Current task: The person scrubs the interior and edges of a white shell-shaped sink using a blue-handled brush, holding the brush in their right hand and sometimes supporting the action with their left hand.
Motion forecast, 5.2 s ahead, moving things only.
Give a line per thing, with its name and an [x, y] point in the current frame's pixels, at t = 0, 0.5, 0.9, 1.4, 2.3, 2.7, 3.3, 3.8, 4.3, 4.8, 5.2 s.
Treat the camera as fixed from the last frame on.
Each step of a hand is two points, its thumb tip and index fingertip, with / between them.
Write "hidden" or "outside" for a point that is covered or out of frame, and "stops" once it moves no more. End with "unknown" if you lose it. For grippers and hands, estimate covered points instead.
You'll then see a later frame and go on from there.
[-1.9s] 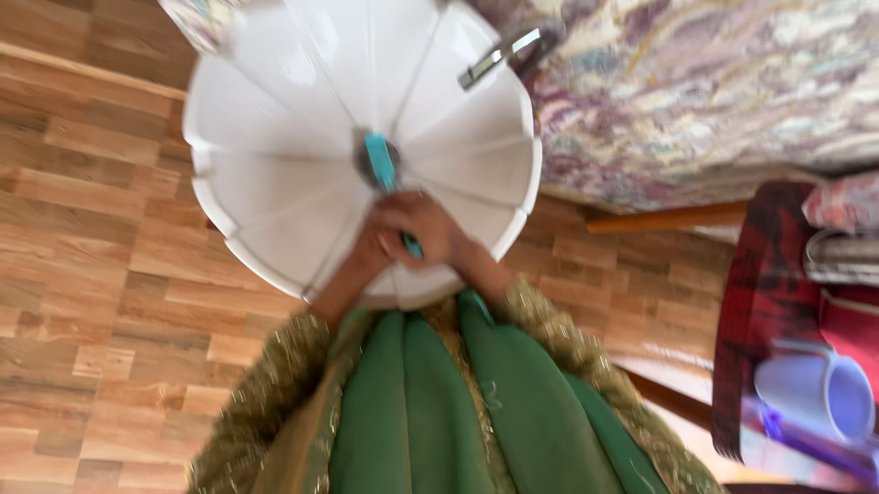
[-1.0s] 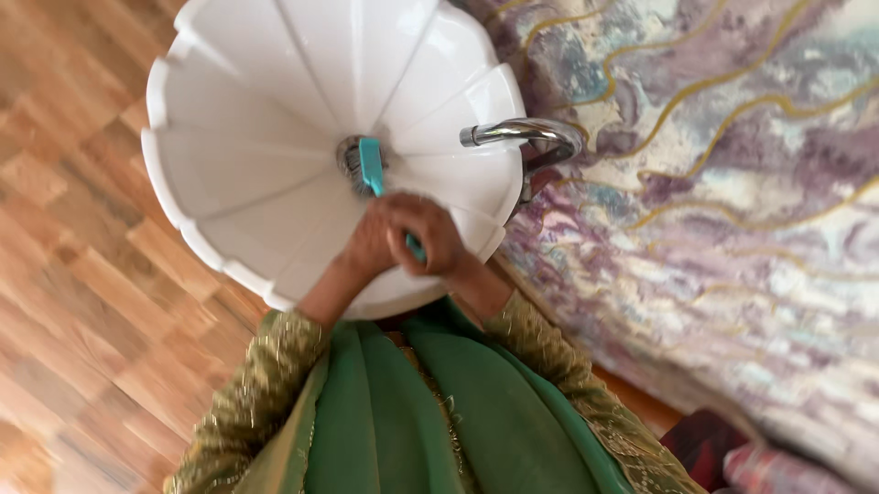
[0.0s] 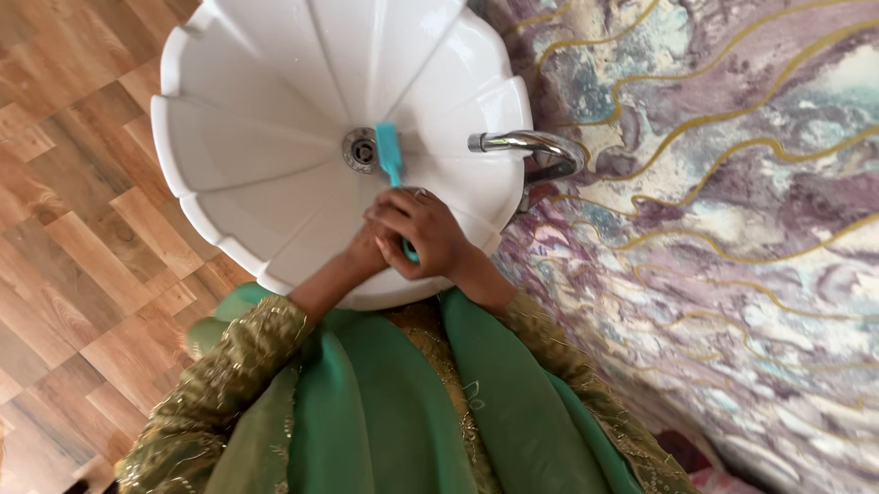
turquoise scrub brush: [396, 182] [443, 167] [453, 159] [439, 148] [418, 197] [410, 180] [378, 118] [364, 127] [366, 123] [346, 105] [339, 95]
left hand: [423, 248]/[433, 227] [441, 243]/[441, 237] [459, 220]/[469, 188] [436, 218]/[441, 181] [436, 244]/[445, 213] [429, 240]/[440, 208] [364, 184]/[378, 160] [361, 210]/[376, 187] [361, 206]/[378, 183] [361, 184]/[379, 169] [362, 155]/[388, 128]
right hand: [381, 244]/[373, 218] [411, 236]/[411, 212] [436, 240]/[423, 201] [463, 222]/[448, 183] [453, 257]/[436, 223] [434, 251]/[416, 212] [346, 167]/[343, 125] [346, 156]/[339, 110] [347, 157]/[345, 114] [340, 141]/[335, 81] [317, 151]/[315, 85]

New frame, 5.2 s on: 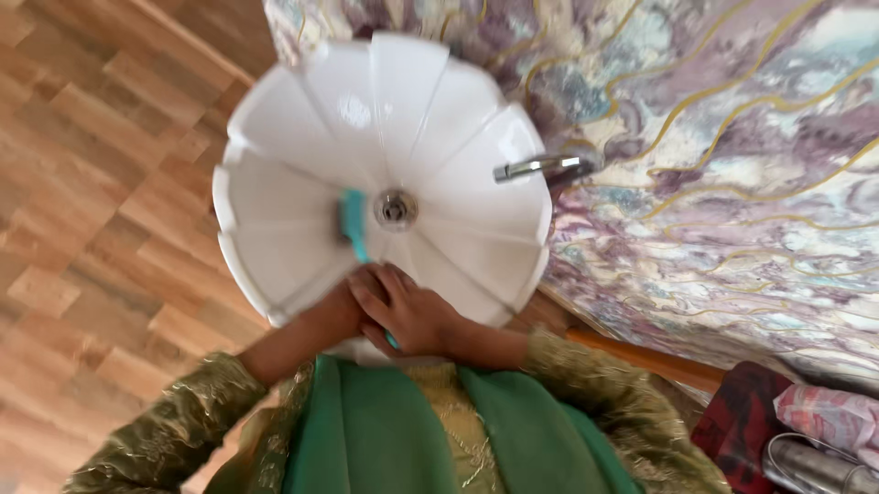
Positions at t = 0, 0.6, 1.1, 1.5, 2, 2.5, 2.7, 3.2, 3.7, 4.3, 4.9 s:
turquoise scrub brush: [363, 257] [361, 129] [397, 106] [415, 107] [412, 119] [381, 182] [369, 199] [376, 200] [381, 198] [373, 224] [354, 200]
left hand: [391, 286]/[406, 254] [368, 215]/[373, 198] [384, 163]/[397, 157] [398, 162]/[408, 151] [406, 171]/[414, 156] [377, 249]/[400, 231] [355, 266]/[385, 246] [346, 268]/[378, 252] [351, 266]/[382, 252] [354, 285]/[383, 268] [358, 264]/[378, 258]
right hand: [368, 328]/[352, 280] [327, 220]/[317, 169] [336, 162]/[346, 122] [349, 165]/[354, 127] [367, 177]/[369, 129] [350, 228]/[358, 185] [341, 241]/[352, 194] [338, 235]/[357, 187] [325, 233]/[349, 194] [330, 254]/[348, 218] [323, 245]/[341, 204]

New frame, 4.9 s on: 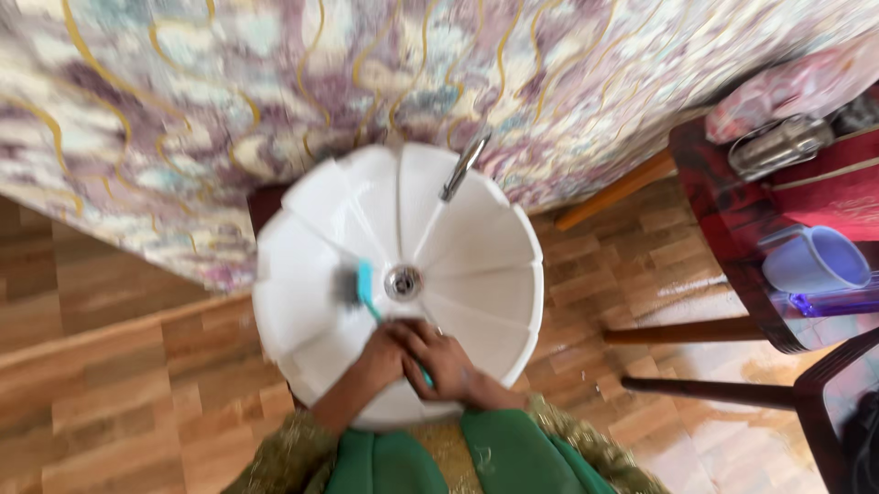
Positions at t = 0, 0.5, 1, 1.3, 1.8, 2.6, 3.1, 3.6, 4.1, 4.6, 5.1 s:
turquoise scrub brush: [378, 317] [373, 318] [368, 316] [380, 315] [368, 335] [359, 307] [350, 280] [382, 247] [401, 240] [445, 287] [466, 287]
left hand: [415, 353]/[422, 336] [395, 367]/[407, 342] [386, 363]/[396, 342] [388, 359]/[398, 340] [386, 380]/[395, 357] [382, 355]/[399, 336] [355, 334]/[369, 325] [376, 307]/[393, 290] [403, 288]/[412, 275] [425, 299]/[447, 278] [444, 320]/[469, 304]
right hand: [407, 366]/[390, 328] [374, 375]/[363, 338] [360, 373]/[353, 336] [373, 371]/[367, 338] [381, 398]/[367, 356] [344, 351]/[346, 310] [317, 309]/[330, 271] [339, 294]/[342, 257] [370, 294]/[375, 256] [381, 319]/[383, 293] [399, 309]/[407, 281]

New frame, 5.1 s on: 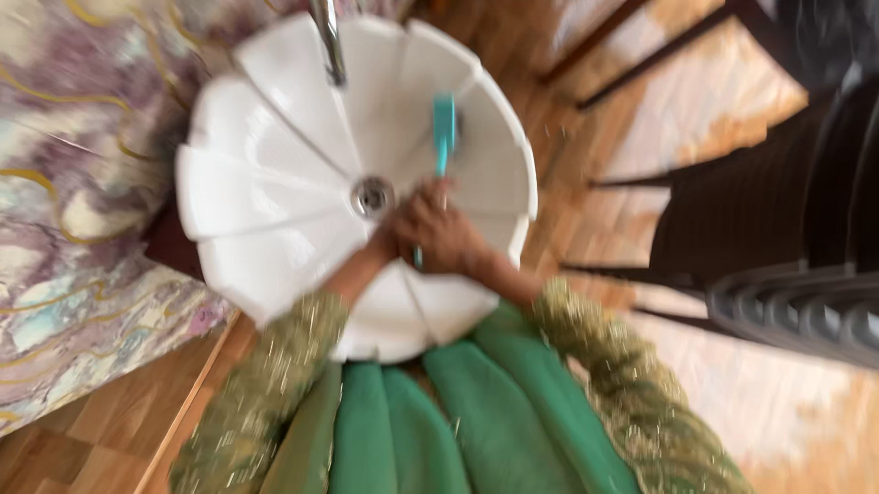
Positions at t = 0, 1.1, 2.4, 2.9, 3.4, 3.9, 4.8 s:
turquoise scrub brush: [441, 170] [465, 239] [379, 246] [336, 230] [317, 215] [359, 228] [396, 197]
left hand: [446, 215]/[455, 183] [450, 297]/[471, 271] [416, 289]/[432, 262] [362, 271]/[362, 250] [350, 259]/[352, 246] [373, 270]/[387, 248] [408, 243]/[417, 221]
right hand: [403, 243]/[387, 214] [394, 307]/[398, 278] [411, 302]/[392, 257] [356, 302]/[339, 246] [344, 286]/[324, 230] [341, 291]/[315, 253] [378, 249]/[369, 218]

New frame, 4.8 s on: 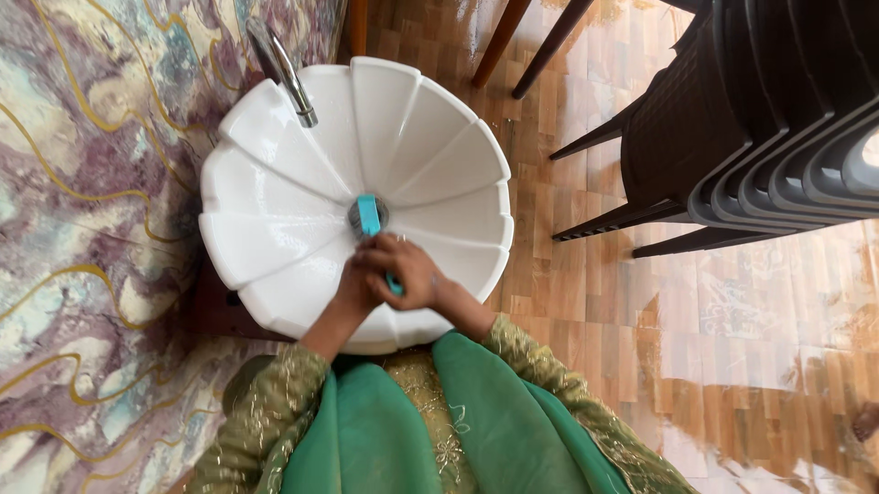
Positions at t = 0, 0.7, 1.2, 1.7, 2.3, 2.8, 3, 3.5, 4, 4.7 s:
turquoise scrub brush: [372, 233] [394, 290] [413, 247] [377, 227] [330, 292] [320, 268] [291, 213] [297, 200] [320, 168] [362, 213]
left hand: [401, 272]/[402, 249] [412, 332]/[414, 301] [424, 283]/[422, 258] [402, 262]/[403, 238] [400, 302]/[398, 277] [356, 300]/[352, 292] [328, 252]/[323, 249] [327, 241]/[324, 236] [340, 220]/[340, 209] [390, 250]/[391, 239]
right hand: [368, 282]/[352, 258] [380, 351]/[365, 318] [379, 305]/[370, 283] [355, 284]/[346, 262] [376, 308]/[340, 280] [364, 329]/[318, 284] [330, 281]/[285, 243] [331, 271]/[290, 231] [338, 246]/[301, 211] [387, 267]/[353, 245]

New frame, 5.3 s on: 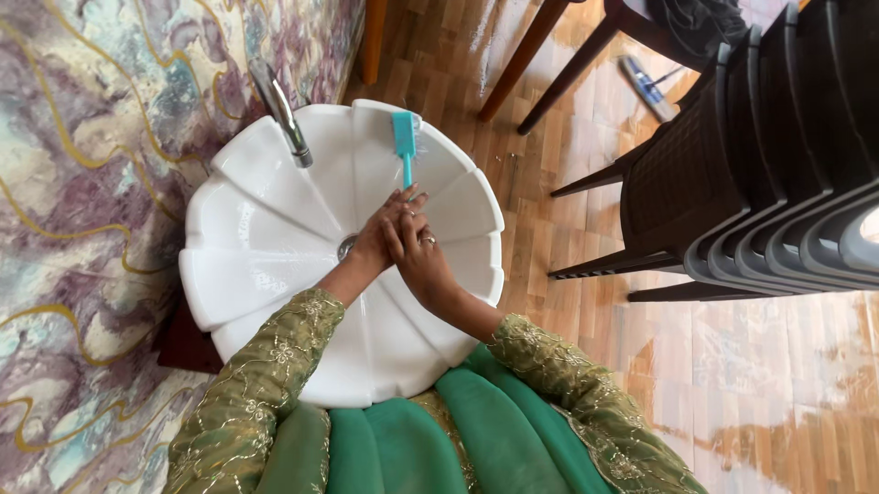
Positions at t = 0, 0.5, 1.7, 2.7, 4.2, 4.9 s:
turquoise scrub brush: [408, 180] [423, 184] [429, 254] [366, 271] [317, 310] [267, 241]
left hand: [417, 231]/[416, 224] [436, 238]/[439, 230] [453, 287]/[455, 277] [413, 300]/[412, 292] [380, 338]/[373, 327] [318, 275]/[304, 274]
right hand: [408, 258]/[389, 221] [420, 255]/[401, 214] [452, 304]/[420, 269] [429, 315]/[382, 280] [402, 342]/[343, 300] [337, 302]/[282, 259]

